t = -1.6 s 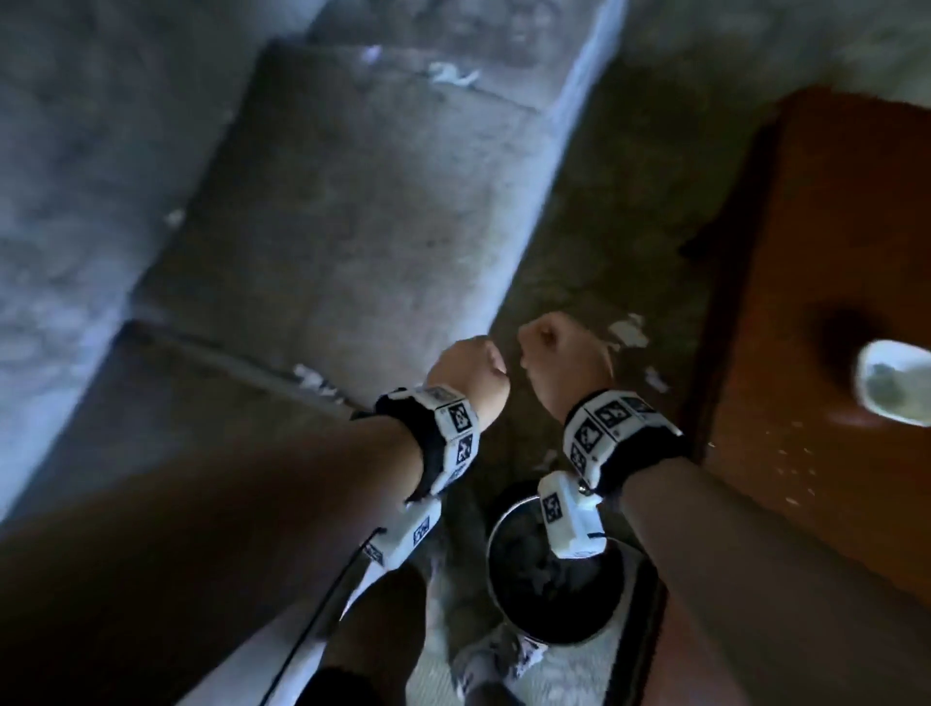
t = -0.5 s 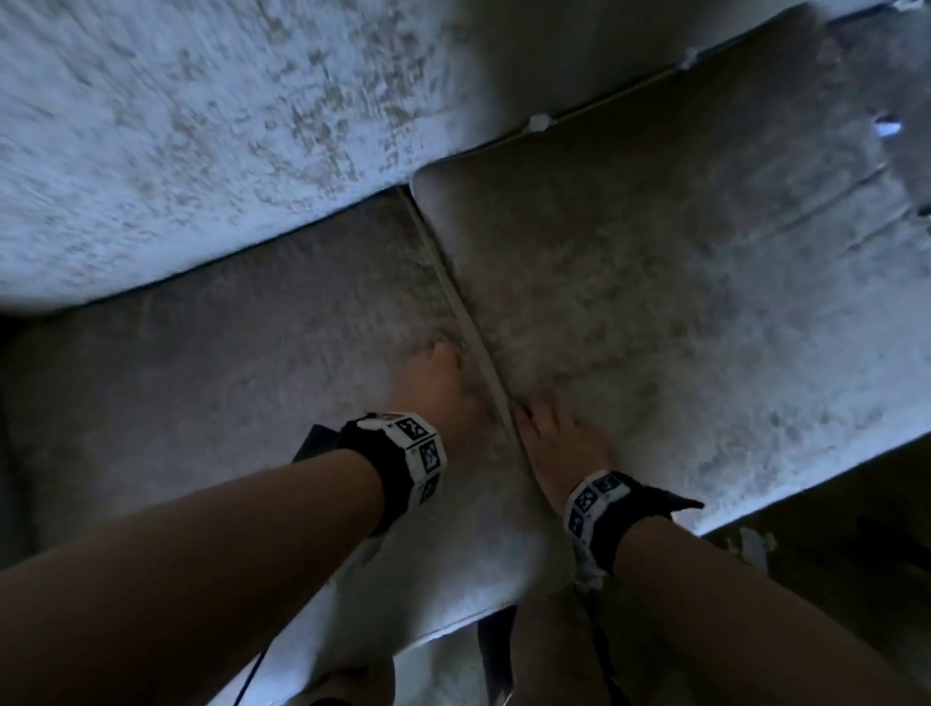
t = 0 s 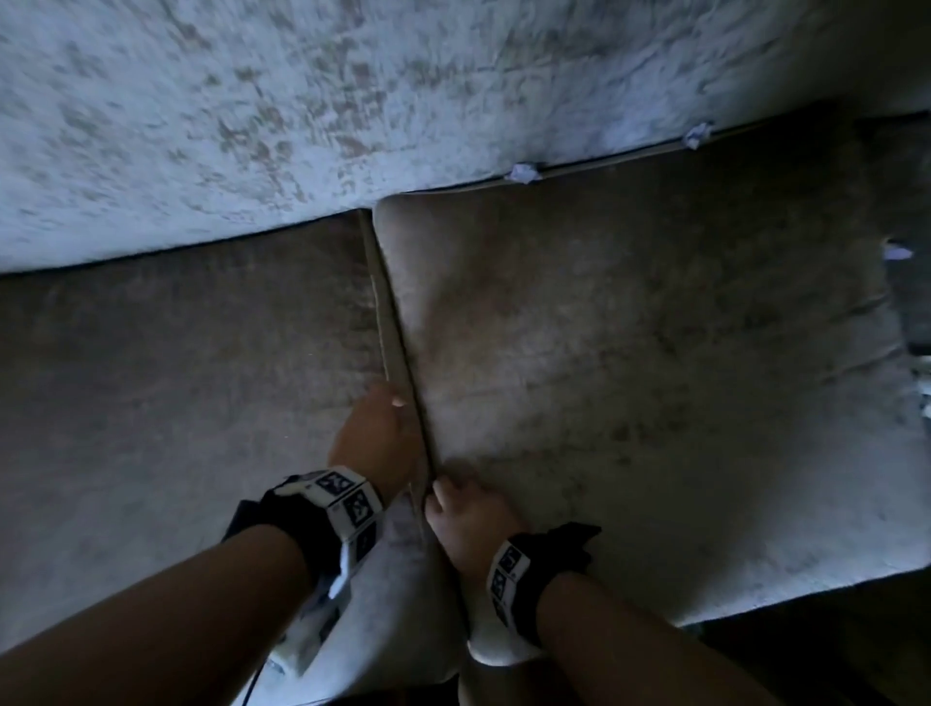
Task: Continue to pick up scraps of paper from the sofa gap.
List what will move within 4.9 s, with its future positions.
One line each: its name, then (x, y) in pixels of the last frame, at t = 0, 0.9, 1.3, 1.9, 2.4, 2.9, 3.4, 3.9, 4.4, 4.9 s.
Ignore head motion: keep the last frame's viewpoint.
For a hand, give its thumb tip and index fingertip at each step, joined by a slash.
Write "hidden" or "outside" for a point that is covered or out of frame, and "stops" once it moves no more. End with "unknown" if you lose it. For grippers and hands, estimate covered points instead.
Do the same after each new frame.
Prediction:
small bluish paper wad: (697, 135) (697, 135) (697, 135) (683, 144) (775, 159) hidden hidden hidden hidden hidden
left hand: (401, 398)/(401, 405) (567, 189)/(538, 219) (553, 131)/(512, 172) (575, 167)/(549, 150) (556, 189)/(527, 190) (736, 234)/(705, 266) (918, 345)/(913, 378) outside/(919, 355) (923, 402)/(929, 398) (928, 286)/(908, 278)
right hand: (450, 530)/(454, 542) (777, 153)/(768, 177) (687, 132)/(730, 133) (679, 137)/(706, 138) (778, 145)/(744, 186) (899, 293)/(918, 323) outside outside outside outside

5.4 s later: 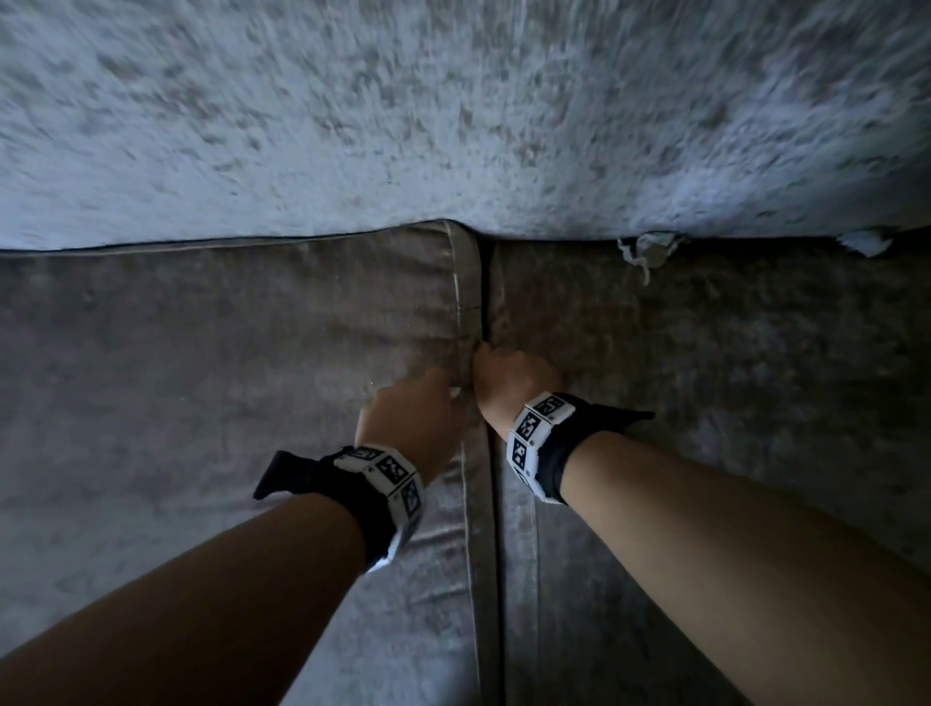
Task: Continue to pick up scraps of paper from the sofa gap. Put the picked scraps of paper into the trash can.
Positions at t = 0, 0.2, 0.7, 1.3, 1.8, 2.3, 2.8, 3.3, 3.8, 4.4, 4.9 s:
ragged white paper scrap: (650, 250) (650, 250) (650, 250) (650, 250) (658, 258) (665, 266) (673, 274) hidden hidden hidden hidden
left hand: (456, 381)/(441, 402) (451, 367)/(440, 401) (526, 358)/(522, 345) (632, 307)/(615, 303) (696, 228)/(612, 241) (628, 255)/(589, 252) (684, 263)/(651, 265) (513, 446)/(498, 430) outside outside outside
right hand: (488, 365)/(482, 365) (490, 362)/(493, 384) (660, 381)/(651, 407) (793, 330)/(753, 340) (769, 315)/(753, 326) (754, 322)/(747, 324) (765, 328)/(748, 357) (559, 430)/(566, 476) outside outside outside

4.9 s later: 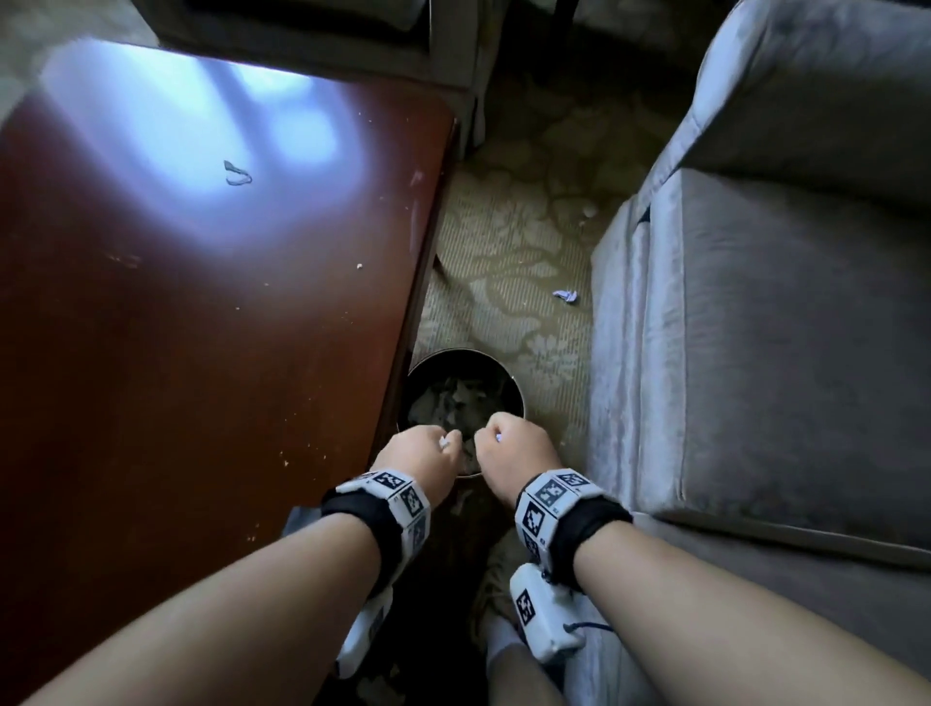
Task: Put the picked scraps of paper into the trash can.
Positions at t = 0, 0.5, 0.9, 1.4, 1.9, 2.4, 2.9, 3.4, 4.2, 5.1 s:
ragged white paper scrap: hidden (437, 364) (436, 353) (452, 347) (468, 341) (473, 344) (470, 362) (469, 367) hidden hidden
left hand: (450, 429)/(436, 463) (443, 358)/(432, 379) (443, 346)/(431, 364) (443, 335)/(438, 365) (452, 324)/(463, 359) (460, 332)/(465, 362) (459, 367)/(460, 382) (468, 385)/(466, 386) (462, 385)/(471, 365) (197, 490)/(201, 499)
right hand: (489, 432)/(503, 451) (479, 388)/(475, 369) (470, 379)/(465, 357) (464, 381)/(465, 361) (458, 361)/(465, 372) (470, 351)/(470, 362) (476, 381)/(484, 381) (477, 378)/(476, 393) (483, 391)/(468, 385) (201, 484)/(215, 485)

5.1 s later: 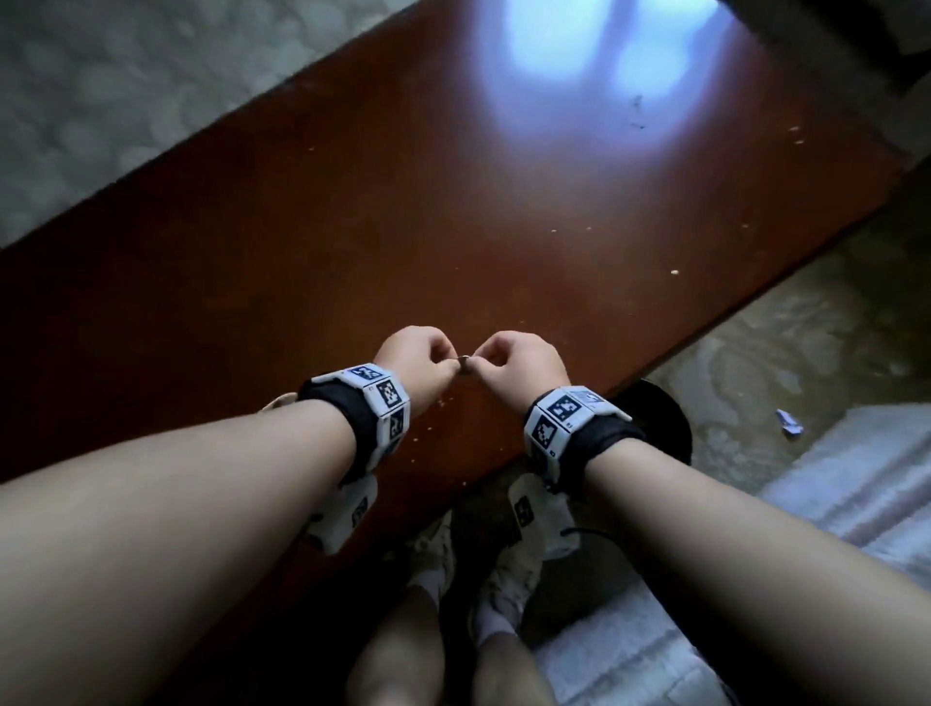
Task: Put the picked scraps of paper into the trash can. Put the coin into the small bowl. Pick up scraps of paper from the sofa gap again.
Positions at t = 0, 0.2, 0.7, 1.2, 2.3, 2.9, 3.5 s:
coin: (464, 361) (349, 404) (283, 437) hidden hidden hidden hidden
left hand: (459, 358)/(458, 367) (321, 396)/(333, 408) (216, 458)/(237, 445) (157, 490)/(172, 477) outside outside outside
right hand: (465, 357)/(471, 366) (355, 394)/(360, 404) (295, 428)/(299, 437) (185, 452)/(201, 461) outside outside outside

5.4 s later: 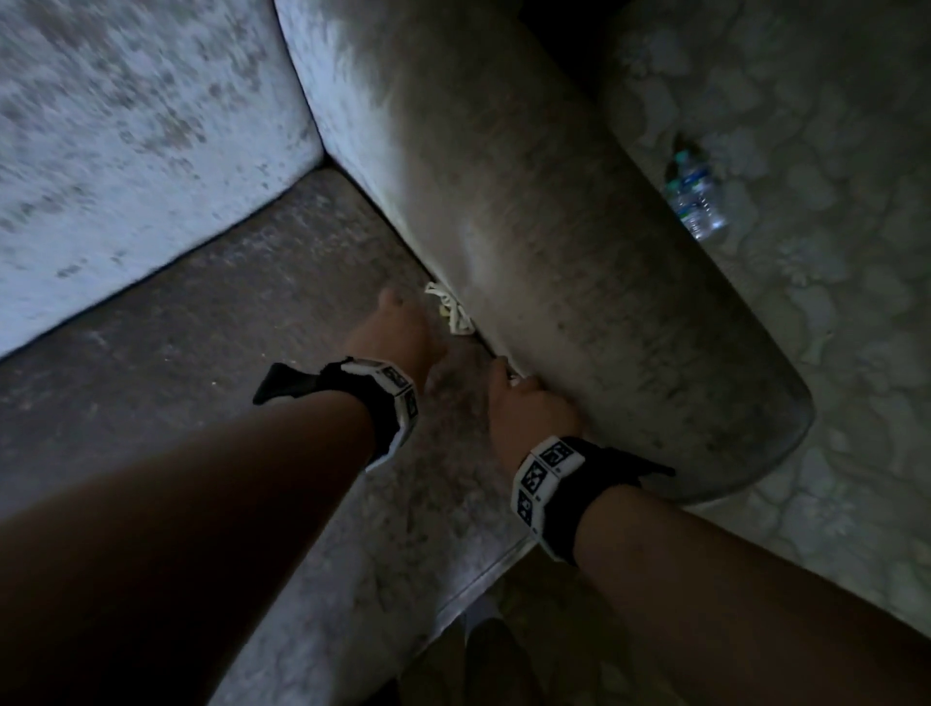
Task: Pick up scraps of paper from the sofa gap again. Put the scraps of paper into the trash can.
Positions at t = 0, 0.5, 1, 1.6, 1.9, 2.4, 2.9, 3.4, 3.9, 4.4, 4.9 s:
twisted cream paper scrap: (449, 309) (454, 311) (459, 313) (201, 386) (129, 543) outside outside outside hidden hidden hidden
crumpled grayish paper scrap: (515, 377) hidden hidden hidden hidden hidden outside hidden hidden hidden hidden
left hand: (439, 342)/(410, 318) (468, 295)/(444, 267) (451, 310)/(448, 306) (210, 368)/(216, 422) (117, 540)/(141, 546) outside outside outside outside outside outside
right hand: (504, 395)/(496, 345) (476, 424)/(493, 411) (479, 397)/(491, 403) (304, 398)/(306, 379) (175, 531)/(183, 515) outside outside outside outside outside outside

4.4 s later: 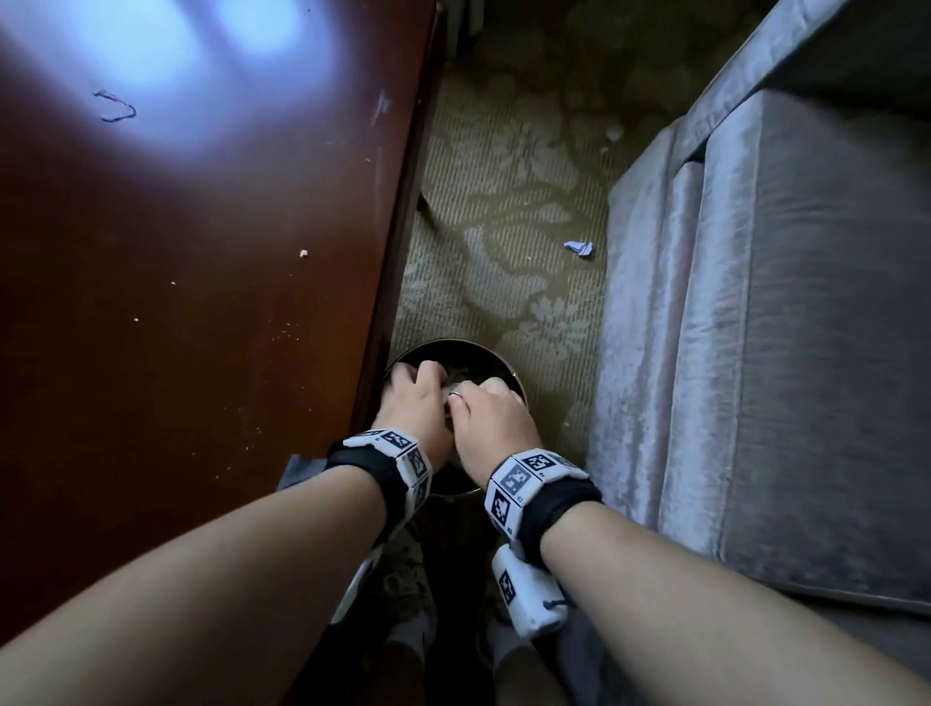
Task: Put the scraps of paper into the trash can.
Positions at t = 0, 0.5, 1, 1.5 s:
coin: hidden (458, 403) (280, 481) outside
left hand: (447, 408)/(438, 381) (448, 412)/(447, 397) (268, 482)/(277, 480) outside
right hand: (455, 394)/(456, 406) (456, 402)/(458, 405) (274, 485)/(295, 490) outside

